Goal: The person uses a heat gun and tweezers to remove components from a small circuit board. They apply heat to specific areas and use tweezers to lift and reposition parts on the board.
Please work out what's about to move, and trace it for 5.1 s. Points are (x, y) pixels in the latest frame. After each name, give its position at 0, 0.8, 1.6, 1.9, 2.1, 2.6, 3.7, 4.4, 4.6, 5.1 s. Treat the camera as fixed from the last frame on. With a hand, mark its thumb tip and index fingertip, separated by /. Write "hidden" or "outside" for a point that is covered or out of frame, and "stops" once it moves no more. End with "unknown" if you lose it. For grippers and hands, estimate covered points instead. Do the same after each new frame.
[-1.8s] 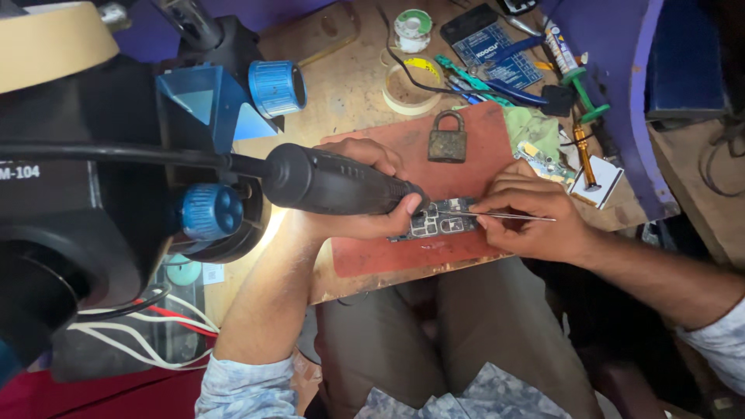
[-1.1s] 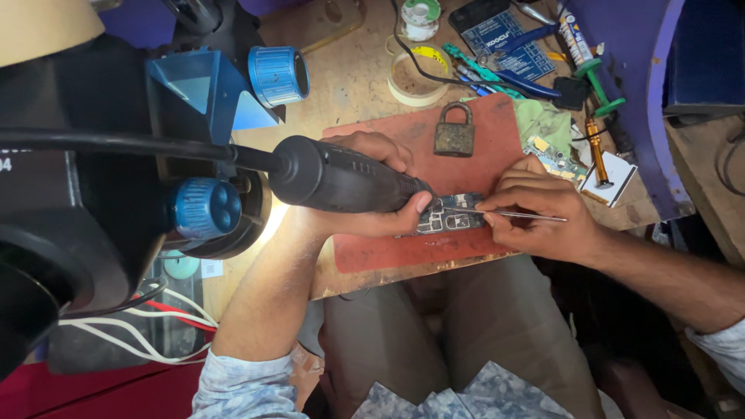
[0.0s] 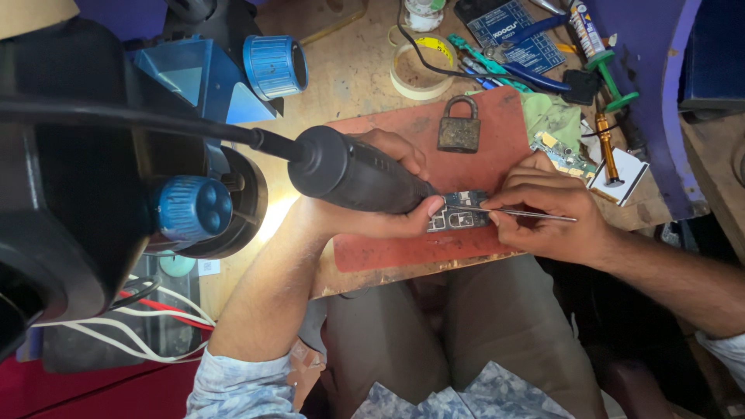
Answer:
black heat gun: (355, 175) (352, 175) (354, 175) (351, 176) (351, 176) (352, 177) (347, 173) (307, 352) (291, 367) (295, 356)
left hand: (436, 210)/(415, 170) (439, 206)/(412, 163) (437, 208)/(415, 167) (436, 206)/(414, 165) (437, 207)/(412, 165) (438, 205)/(415, 164) (436, 207)/(411, 166) (422, 299)/(352, 276) (384, 317)/(327, 298) (377, 314)/(306, 299)

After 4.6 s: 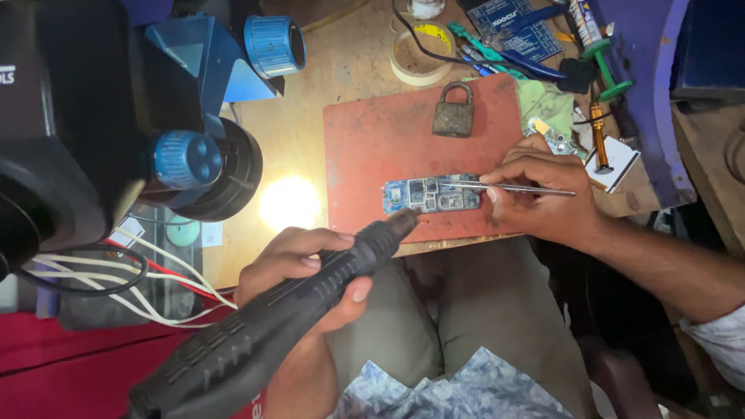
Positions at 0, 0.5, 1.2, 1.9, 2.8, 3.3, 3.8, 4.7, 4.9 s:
black heat gun: (279, 317) (284, 309) (283, 300) (282, 300) (275, 301) (268, 300) (266, 302) stops
metal tweezers: (512, 187) (507, 189) (526, 157) (493, 140) (493, 140) (493, 140) (493, 140) hidden hidden
flux syringe with green plunger: (594, 45) (594, 45) (594, 45) (594, 45) (585, 59) (580, 67) (542, 94) (491, 153) (489, 156)
left hand: (370, 279)/(315, 254) (363, 276)/(296, 258) (358, 292)/(296, 250) (364, 284)/(292, 255) (361, 280)/(286, 250) (358, 279)/(283, 249) stops
right hand: (493, 194)/(489, 177) (492, 191)/(484, 173) (509, 159)/(501, 137) (594, 86)/(570, 63) (584, 78)/(562, 60) (594, 69)/(551, 61) (590, 43)/(545, 80) (562, 88)/(486, 165) (552, 93)/(480, 167)

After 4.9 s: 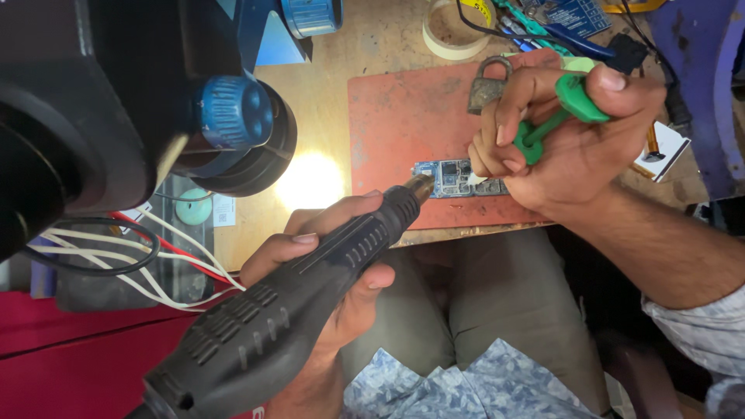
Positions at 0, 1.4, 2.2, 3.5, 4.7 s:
black heat gun: (291, 292) (289, 294) (291, 293) (301, 287) (316, 284)
flux syringe with green plunger: (527, 142) (512, 149) (504, 151) (535, 143) (641, 57)
left hand: (395, 270)/(312, 234) (393, 275)/(308, 235) (385, 278)/(313, 233) (396, 274)/(317, 236) (416, 274)/(344, 220)
right hand: (613, 73)/(519, 153) (590, 89)/(502, 153) (576, 92)/(492, 158) (639, 82)/(528, 158) (559, 137)/(529, 117)

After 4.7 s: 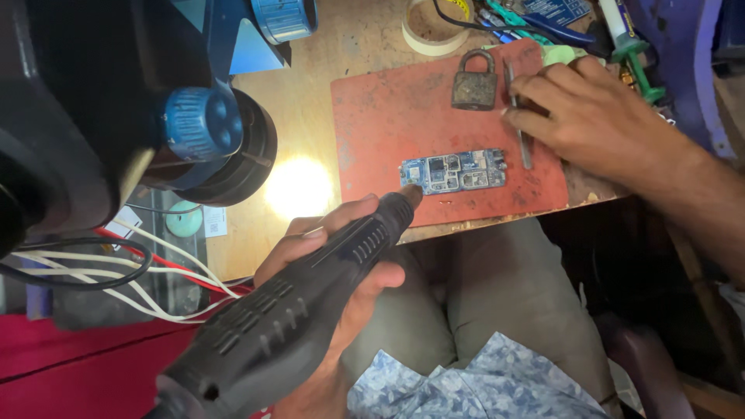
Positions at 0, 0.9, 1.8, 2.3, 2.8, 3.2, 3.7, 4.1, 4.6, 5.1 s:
black heat gun: (299, 298) (312, 275) (329, 265) (332, 247) (336, 225) (335, 220) (331, 223) (332, 221) (332, 227) (331, 230)
metal tweezers: (518, 116) (529, 176) (508, 180) (507, 182) (507, 187) stops
left hand: (401, 281)/(324, 232) (407, 257)/(333, 207) (418, 249)/(349, 195) (421, 233)/(354, 171) (430, 217)/(371, 155) (422, 216)/(315, 145) (417, 217)/(335, 158) (425, 215)/(351, 150) (417, 219)/(345, 163) (414, 219)/(356, 173)
right hand: (542, 131)/(511, 112) (512, 189)/(508, 168) (500, 191)/(493, 175) (498, 193)/(491, 177) (491, 197)/(493, 184) stops

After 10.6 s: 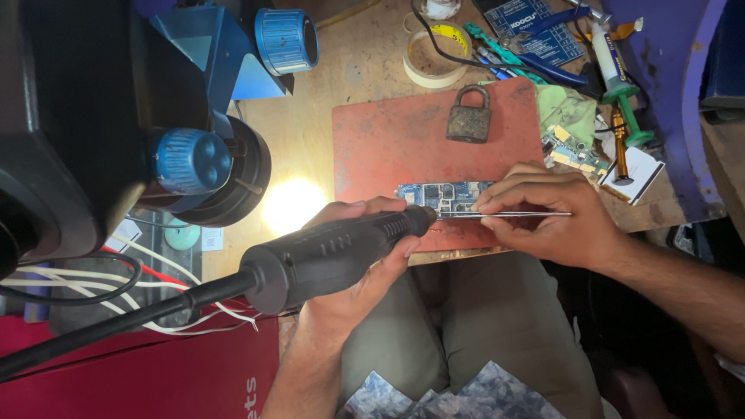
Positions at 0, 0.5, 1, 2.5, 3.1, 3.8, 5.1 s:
black heat gun: (332, 253) (328, 251) (334, 255) (329, 254) (326, 252) (326, 252) (319, 263)
metal tweezers: (505, 214) (504, 214) (506, 215) (505, 216) (505, 215) (506, 217) (527, 179)
left hand: (411, 245)/(362, 201) (407, 243)/(360, 198) (412, 247)/(365, 204) (408, 248)/(364, 204) (406, 242)/(357, 200) (405, 243)/(359, 201) (403, 244)/(348, 207)
right hand: (489, 223)/(491, 212) (490, 224)/(491, 212) (490, 224)/(491, 212) (490, 224)/(491, 211) (490, 224)/(493, 212) (491, 225)/(492, 212) (516, 189)/(514, 175)

